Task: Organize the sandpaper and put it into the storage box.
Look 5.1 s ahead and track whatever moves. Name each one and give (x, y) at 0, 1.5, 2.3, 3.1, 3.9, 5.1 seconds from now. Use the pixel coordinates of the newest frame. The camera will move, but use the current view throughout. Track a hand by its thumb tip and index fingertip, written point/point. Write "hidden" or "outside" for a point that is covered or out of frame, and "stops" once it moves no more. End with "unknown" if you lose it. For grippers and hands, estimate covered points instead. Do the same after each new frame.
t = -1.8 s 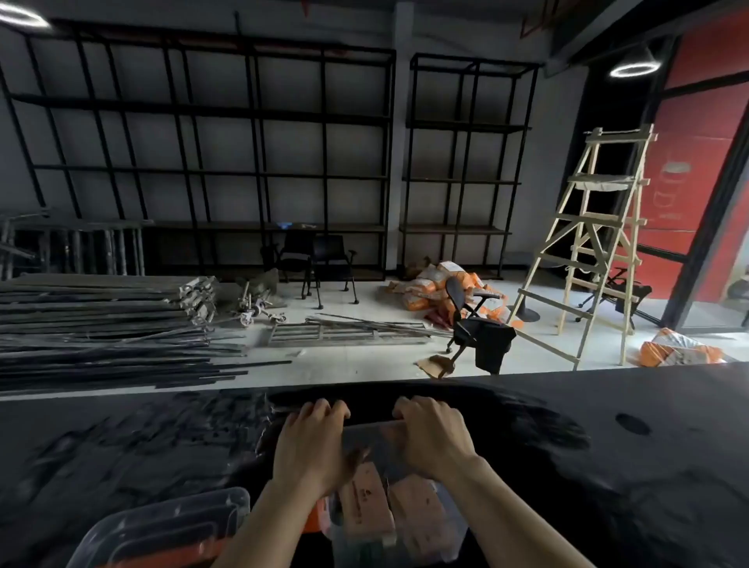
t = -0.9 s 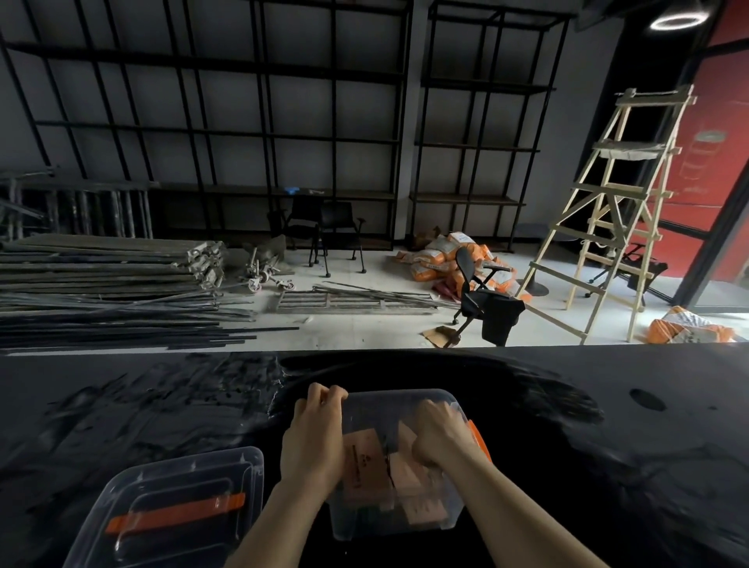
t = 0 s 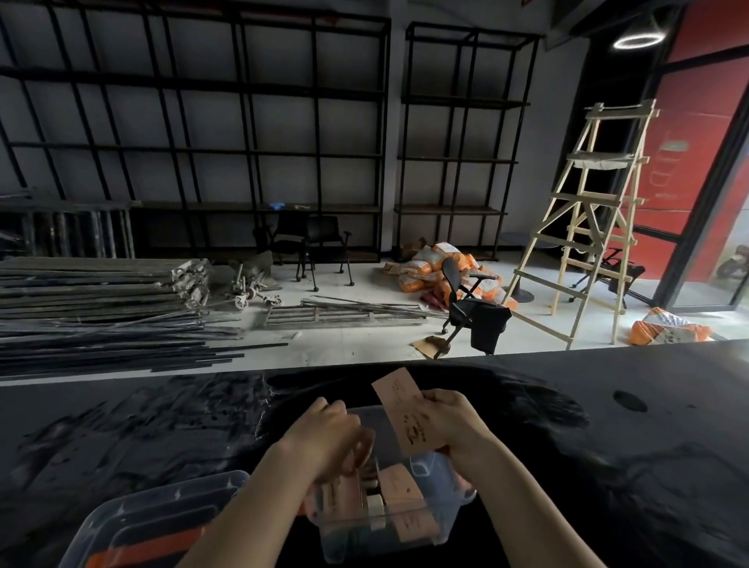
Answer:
stack of brown sandpaper sheets: (406, 411) (439, 416) (404, 409) (359, 388) (380, 398) (373, 383)
left hand: (351, 457)/(362, 453) (408, 496)/(422, 484) (373, 383)/(378, 356) (347, 367)/(332, 364) (340, 375)/(335, 356) (374, 384)/(374, 382)
right hand: (409, 402)/(405, 406) (446, 395)/(447, 396) (407, 397)/(400, 395) (381, 384)/(373, 374) (402, 371)/(390, 386) (389, 357)/(376, 371)

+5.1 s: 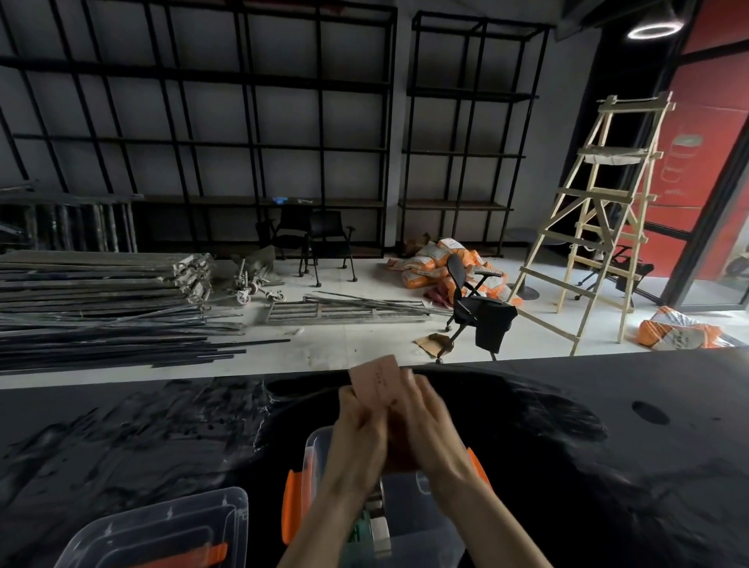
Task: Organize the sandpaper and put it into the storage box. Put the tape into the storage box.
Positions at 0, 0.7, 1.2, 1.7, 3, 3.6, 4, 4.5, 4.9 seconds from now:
clear storage box with orange latches: (384, 506) (379, 495) (381, 488) (380, 487) (380, 492) (393, 494) stops
stack of brown sandpaper sheets: (382, 404) (419, 485) (429, 505) (438, 526) (418, 534) stops
dark translucent tape roll: (355, 494) (355, 494) (355, 494) (355, 494) (343, 470) stops
small white tape roll: (380, 534) (380, 534) (380, 534) (380, 534) (380, 534) (380, 534) (369, 515) (345, 521) (345, 521)
green tape roll: (357, 538) (357, 538) (357, 538) (357, 538) (357, 538) (349, 540) (345, 556) stops
left hand: (382, 403)/(381, 401) (421, 480)/(411, 478) unknown
right hand: (398, 374)/(384, 387) (442, 433)/(447, 422) (449, 440)/(449, 430) (446, 438)/(450, 424) (403, 494)/(399, 497) (365, 506)/(369, 517) (351, 492)/(369, 499) (342, 440)/(349, 479) (341, 440)/(352, 468)

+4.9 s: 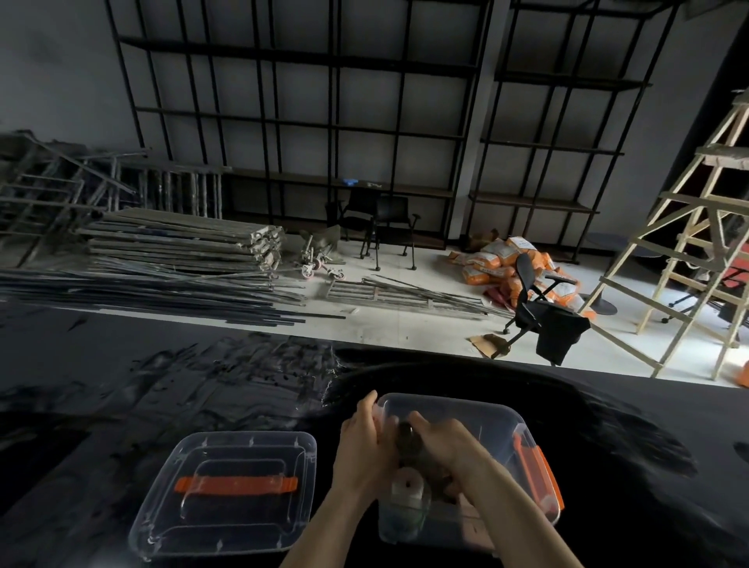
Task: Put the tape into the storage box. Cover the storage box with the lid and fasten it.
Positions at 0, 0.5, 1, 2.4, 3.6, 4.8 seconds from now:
clear storage box with orange latches: (459, 474) (457, 477) (457, 477) (457, 477) (457, 477) (454, 491)
clear lid with orange handle: (233, 488) (245, 488) (234, 439) (448, 352) (445, 444) (445, 440)
left hand: (392, 408)/(374, 387) (187, 451)/(157, 450) (139, 444)/(144, 447) (385, 328)/(376, 323) (397, 429)/(382, 403) (399, 411)/(383, 414)
right hand: (410, 410)/(415, 439) (255, 454)/(275, 454) (293, 423)/(293, 417) (532, 327)/(532, 348) (520, 427)/(542, 441) (526, 427)/(529, 434)

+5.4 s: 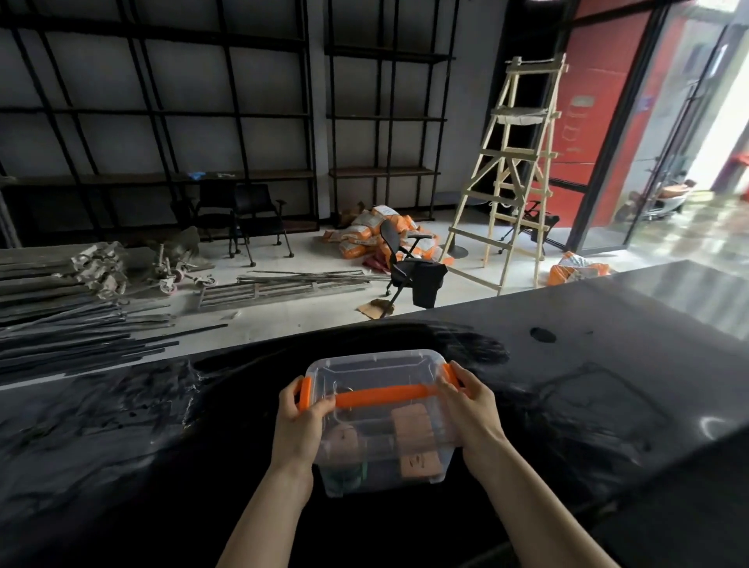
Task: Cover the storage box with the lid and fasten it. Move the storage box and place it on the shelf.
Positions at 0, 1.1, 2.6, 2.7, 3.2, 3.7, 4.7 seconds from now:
clear storage box with orange latches: (382, 433) outside outside outside outside outside outside
clear lid with orange handle: (380, 397) outside outside outside outside outside outside
stack of brown sandpaper sheets: (415, 443) outside outside outside outside outside outside
dark translucent tape roll: (342, 404) outside outside outside outside outside outside
green tape roll: (344, 468) outside outside outside outside outside outside
left hand: (332, 391)/(308, 371) outside outside outside outside outside outside
right hand: (432, 367)/(450, 364) outside unknown

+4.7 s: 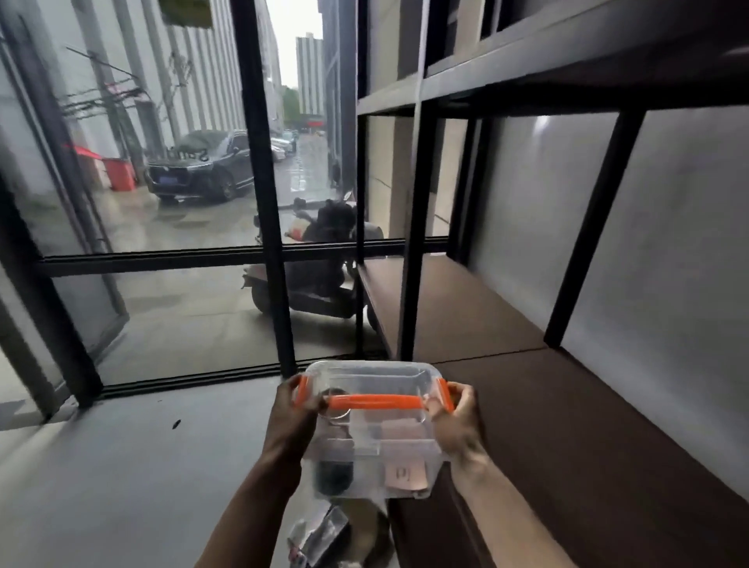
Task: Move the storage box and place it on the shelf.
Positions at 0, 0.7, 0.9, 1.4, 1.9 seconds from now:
clear storage box with orange latches: (373, 442) (620, 446) (663, 494) (628, 545) (606, 550)
clear lid with orange handle: (373, 402) (642, 423) (694, 473) (648, 535) (621, 543)
stack of brown sandpaper sheets: (405, 471) (630, 494) (671, 547) outside outside
dark translucent tape roll: (335, 405) (605, 398) (651, 437) (619, 491) (598, 501)
small white tape roll: hidden (582, 417) (620, 455) (587, 506) (567, 517)
green tape roll: (334, 473) (563, 430) (597, 467) (571, 515) (553, 523)
left hand: (325, 386)/(311, 375) (602, 388)/(603, 372) (641, 432)/(653, 421) (601, 494)/(609, 482) (582, 505)/(579, 472)
right hand: (431, 394)/(442, 386) (710, 458)/outside outside outside outside

